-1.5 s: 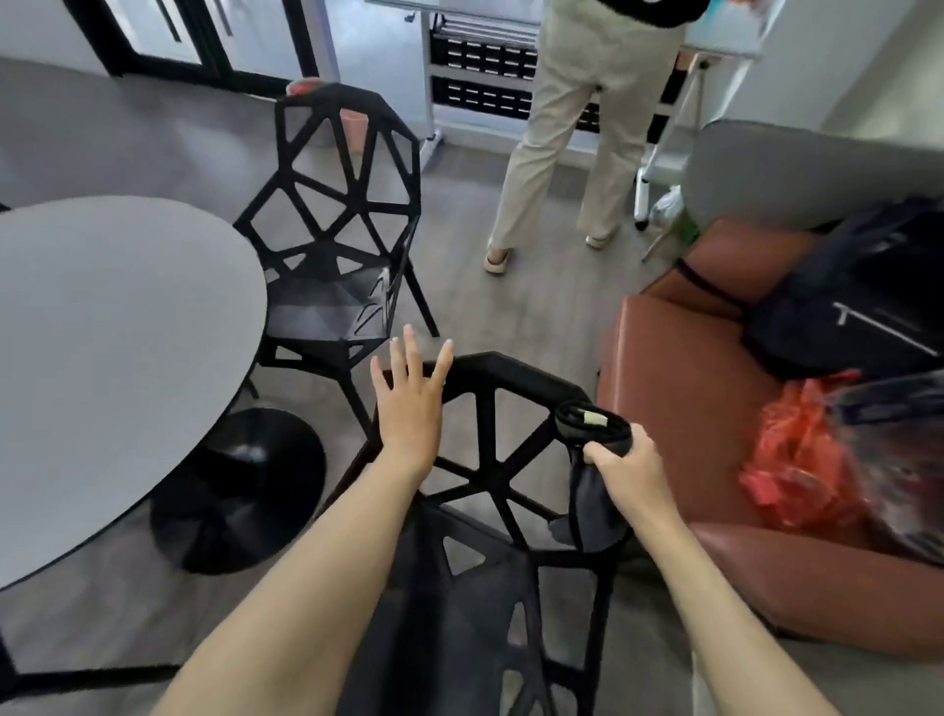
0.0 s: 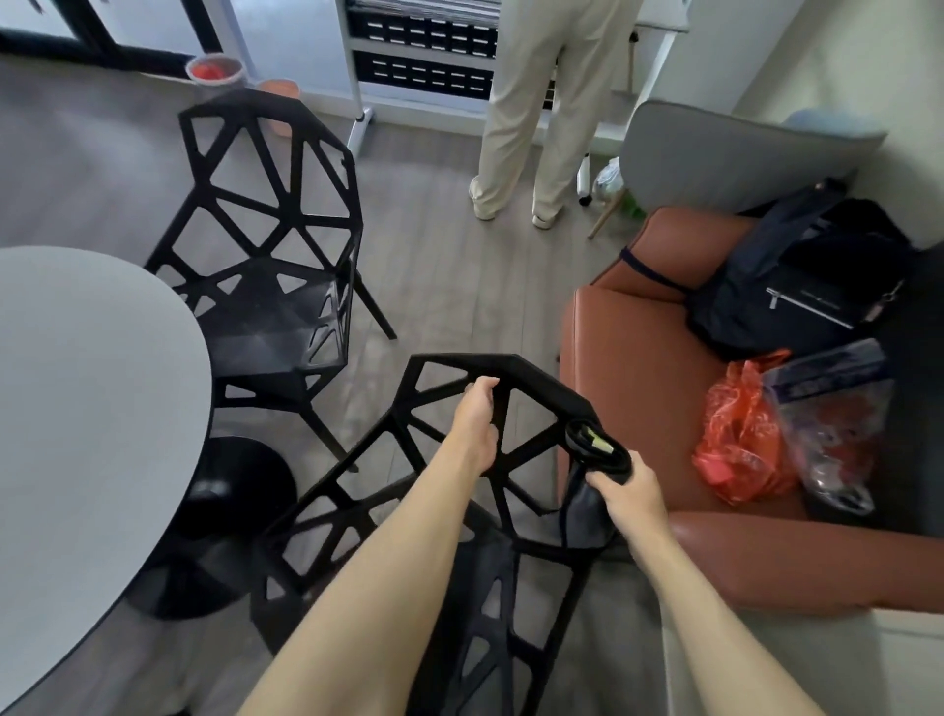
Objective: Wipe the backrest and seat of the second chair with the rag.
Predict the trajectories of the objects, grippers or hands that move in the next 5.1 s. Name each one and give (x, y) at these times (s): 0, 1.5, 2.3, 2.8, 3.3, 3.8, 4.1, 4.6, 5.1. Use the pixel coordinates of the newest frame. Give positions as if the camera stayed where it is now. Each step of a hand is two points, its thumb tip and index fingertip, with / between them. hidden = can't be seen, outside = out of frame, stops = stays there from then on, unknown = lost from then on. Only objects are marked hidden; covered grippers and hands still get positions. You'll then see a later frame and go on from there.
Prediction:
dark gray rag with yellow tag: (590, 484) outside outside outside (614, 493) (475, 313) (356, 243) (312, 160) (329, 22)
black geometric lattice chair: (465, 546) (434, 618) (304, 599) (289, 661) (299, 489) stops
left hand: (507, 375)/(503, 380) (636, 564)/(550, 510) (484, 627)/(444, 542) outside/(433, 636) (500, 493)/(484, 476) (467, 297)/(442, 301) (339, 224)/(321, 228) (235, 112)/(233, 147) outside/(323, 27)
right hand: (591, 477)/(600, 456) outside outside outside (597, 459)/(592, 431) (458, 281)/(455, 268) (394, 206)/(385, 235) (334, 129)/(318, 160) (314, 4)/(305, 16)

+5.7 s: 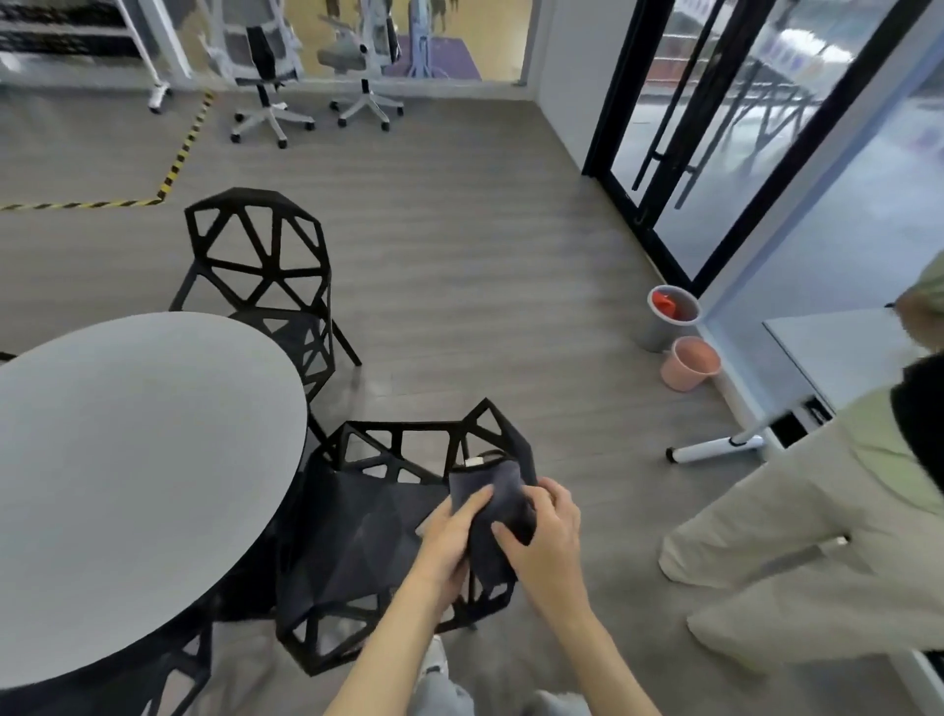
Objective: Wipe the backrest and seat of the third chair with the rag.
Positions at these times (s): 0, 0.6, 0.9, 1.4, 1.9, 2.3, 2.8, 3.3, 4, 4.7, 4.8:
dark gray rag with yellow tag: (494, 517) (527, 475) (513, 538) (508, 599) (513, 541) (512, 538) (511, 538) (512, 512) (515, 515) (517, 476) (518, 472)
left hand: (493, 491)/(497, 489) (483, 480)/(493, 487) (477, 613)/(475, 610) (468, 647)/(476, 634) (484, 622)/(486, 621) (488, 590)/(498, 591) (488, 585)/(498, 583) (474, 588)/(481, 592) (483, 599)/(483, 596) (493, 559)/(504, 616) (494, 552)/(508, 610)
right hand: (495, 524)/(514, 489) (530, 486)/(530, 468) (539, 542)/(508, 520) (534, 575)/(510, 584) (536, 545)/(513, 532) (530, 549)/(509, 532) (529, 547)/(510, 532) (531, 522)/(516, 508) (534, 515)/(519, 508) (530, 470)/(525, 465) (531, 466)/(522, 464)

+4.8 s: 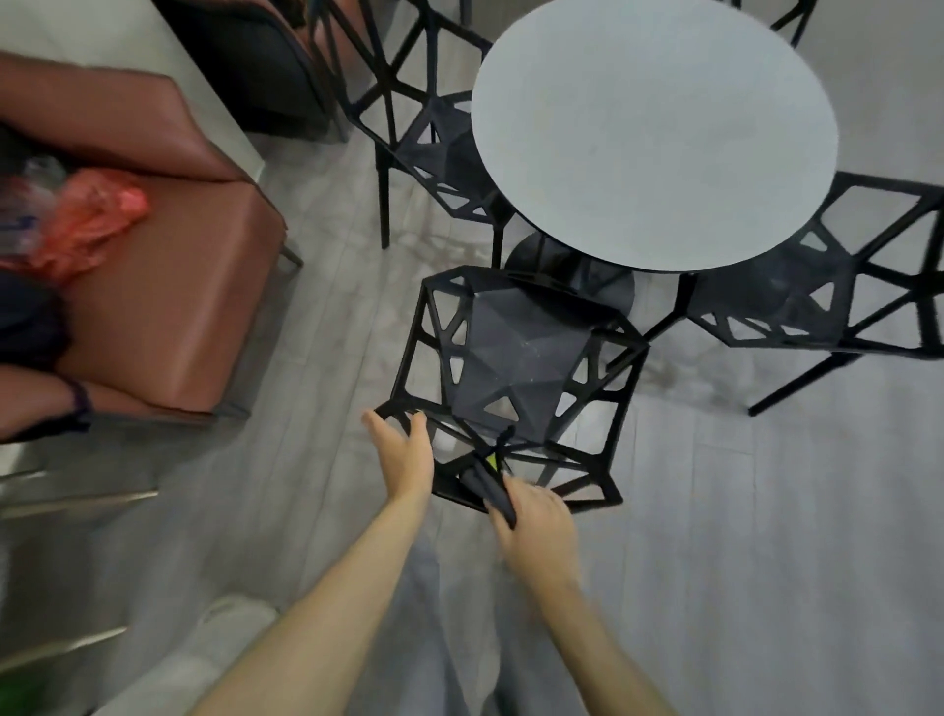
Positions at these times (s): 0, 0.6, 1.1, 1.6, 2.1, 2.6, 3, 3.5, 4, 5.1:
dark gray rag with yellow tag: (490, 484) (593, 488) (590, 469) (531, 480) (590, 460) (515, 492) (490, 468) (509, 435) (474, 431) (415, 422)
black geometric lattice chair: (510, 390) (515, 395) (529, 389) (536, 383) (538, 389) (535, 392) (527, 392) (511, 397) (510, 396) (513, 380)
left hand: (416, 416)/(363, 412) (414, 415)/(378, 412) (418, 415)/(380, 418) (420, 414)/(379, 422) (418, 417)/(382, 421) (412, 424)/(382, 419) (407, 432)/(382, 422) (406, 436)/(383, 424) (405, 439)/(383, 421) (404, 448)/(375, 428)
right hand: (490, 505)/(500, 496) (595, 502)/(598, 502) (598, 477)/(605, 479) (539, 487)/(543, 483) (600, 476)/(607, 476) (530, 501)/(525, 496) (509, 473)/(505, 472) (506, 433)/(517, 432) (488, 441)/(484, 438) (418, 433)/(414, 419)

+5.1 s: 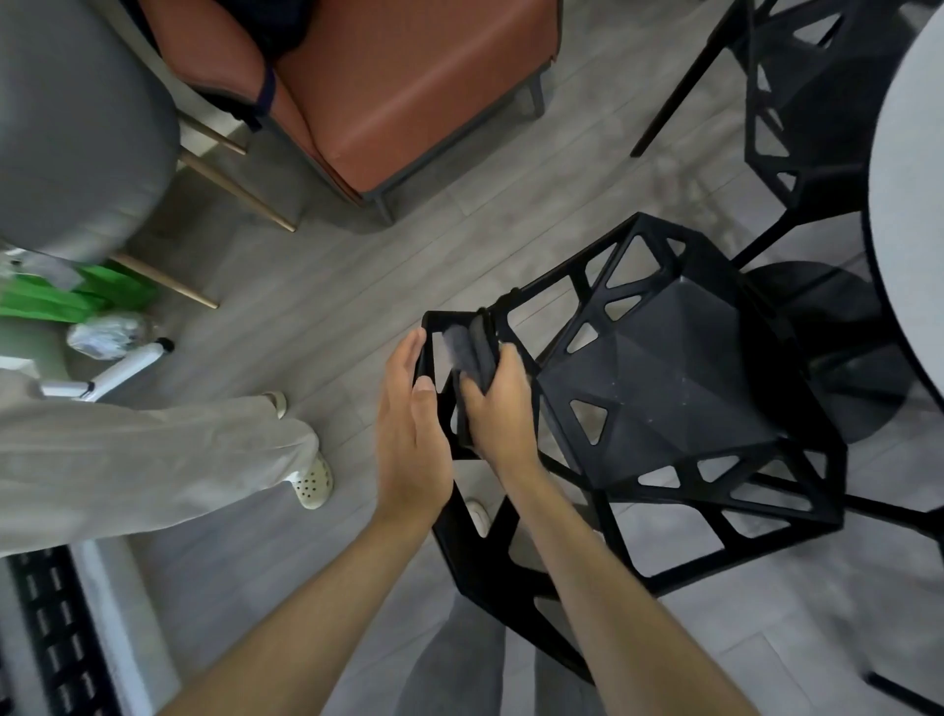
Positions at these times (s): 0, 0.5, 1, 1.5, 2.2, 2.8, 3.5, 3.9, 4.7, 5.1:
dark gray rag with yellow tag: (472, 362) (471, 332) (442, 319) (524, 383) (539, 445) (587, 510) (628, 592) (584, 607) (636, 607) (595, 507)
black geometric lattice chair: (619, 428) (611, 422) (609, 420) (611, 409) (621, 432) (627, 437) (635, 440) (633, 446) (614, 502) (623, 478)
left hand: (418, 384)/(416, 333) (424, 383)/(417, 332) (423, 383)/(418, 331) (429, 382)/(421, 331) (431, 380)/(420, 333) (435, 379)/(424, 332) (442, 373)/(426, 331) (441, 375)/(427, 332) (519, 442)/(505, 394) (531, 456)/(492, 406)
right hand: (464, 376)/(475, 357) (466, 351)/(473, 335) (439, 347)/(444, 327) (516, 402)/(520, 383) (539, 461)/(550, 447) (583, 522)/(589, 506) (631, 619)/(628, 580) (583, 639)/(582, 613) (649, 637)/(642, 637) (612, 519)/(611, 514)

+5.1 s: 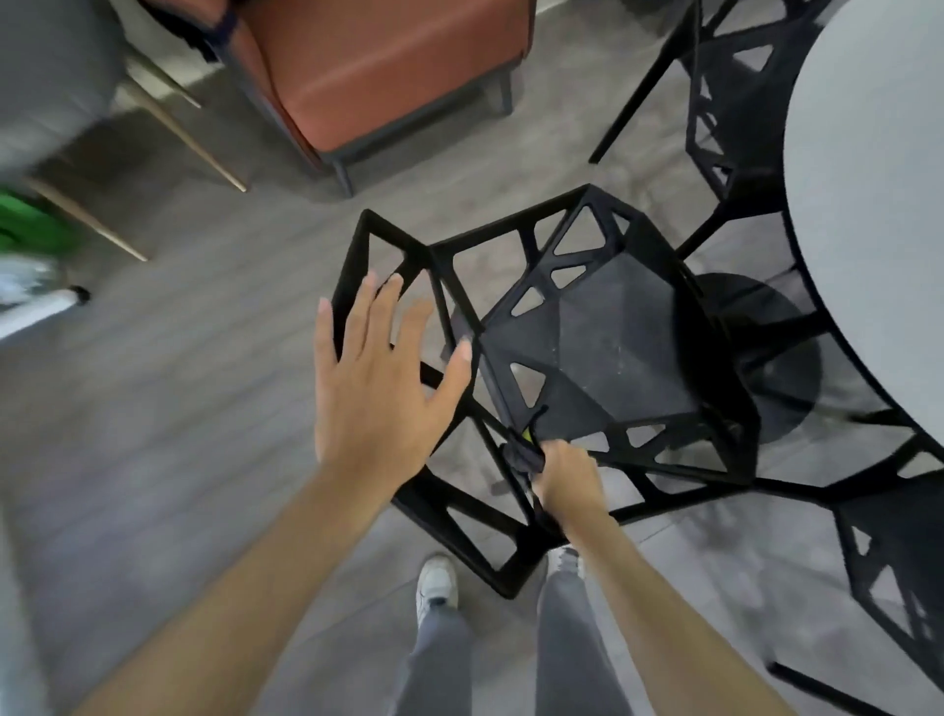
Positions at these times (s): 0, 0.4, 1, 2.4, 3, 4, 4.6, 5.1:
dark gray rag with yellow tag: (524, 458) (535, 448) (522, 418) (482, 354) (489, 316) (477, 315) (481, 369) (520, 486)
black geometric lattice chair: (546, 376) (551, 357) (549, 343) (551, 322) (537, 320) (544, 318) (557, 360) (562, 409)
left hand: (454, 341)/(421, 302) (437, 348)/(415, 317) (433, 348)/(407, 321) (423, 331)/(410, 322) (423, 333)/(411, 325) (429, 347)/(415, 322) (432, 342)/(414, 317) (404, 330)/(417, 305)
right hand: (539, 469)/(539, 465) (540, 463)/(545, 460) (526, 435)/(527, 437) (482, 368)/(481, 363) (489, 329)/(495, 324) (483, 321)/(478, 313) (482, 385)/(484, 378) (528, 508)/(518, 495)

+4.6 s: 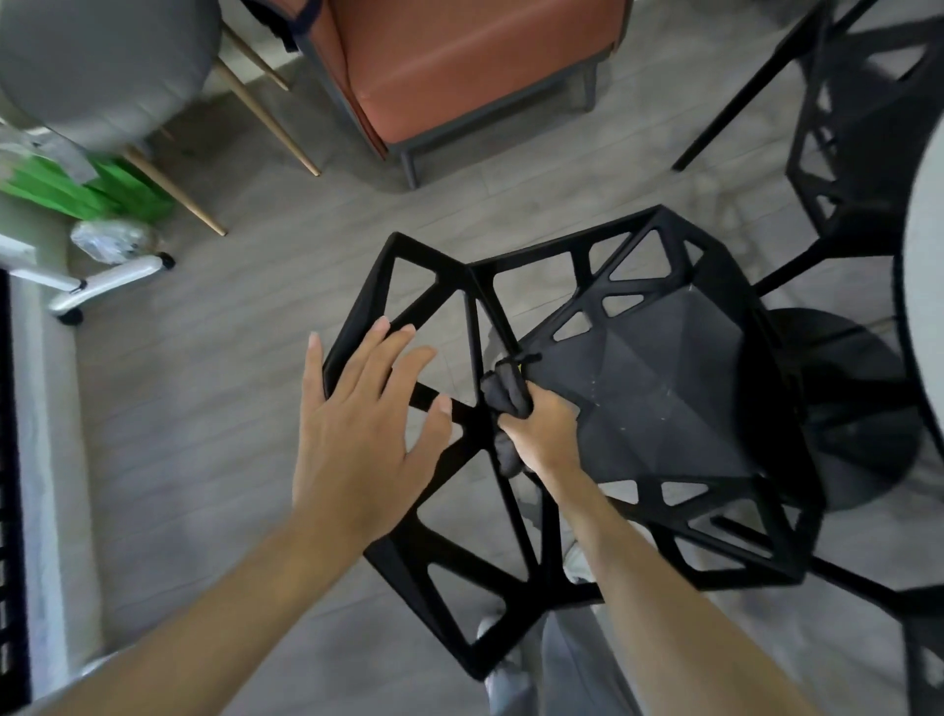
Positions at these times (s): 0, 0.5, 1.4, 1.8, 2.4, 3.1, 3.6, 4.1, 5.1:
dark gray rag with yellow tag: (506, 402) (523, 542) (646, 565) (657, 567) (512, 553) (400, 454) (371, 454) (474, 473) (467, 585)
black geometric lattice chair: (575, 428) (572, 486) (569, 489) (575, 514) (520, 468) (534, 407) (528, 404) (539, 403) (537, 450)
left hand: (437, 392)/(427, 356) (403, 380)/(427, 348) (438, 381)/(430, 331) (558, 591)/(544, 529) (386, 429)/(372, 389) (292, 305)/(181, 258) (311, 319)/(219, 266) (310, 330)/(233, 269) (344, 412)/(281, 392)
right hand: (505, 419)/(507, 411) (528, 568)/(520, 551) (658, 594)/(654, 569) (659, 587)/(667, 583) (511, 572)/(518, 564) (390, 469)/(407, 445) (379, 460)/(388, 457) (494, 484)/(493, 479) (455, 601)/(466, 586)

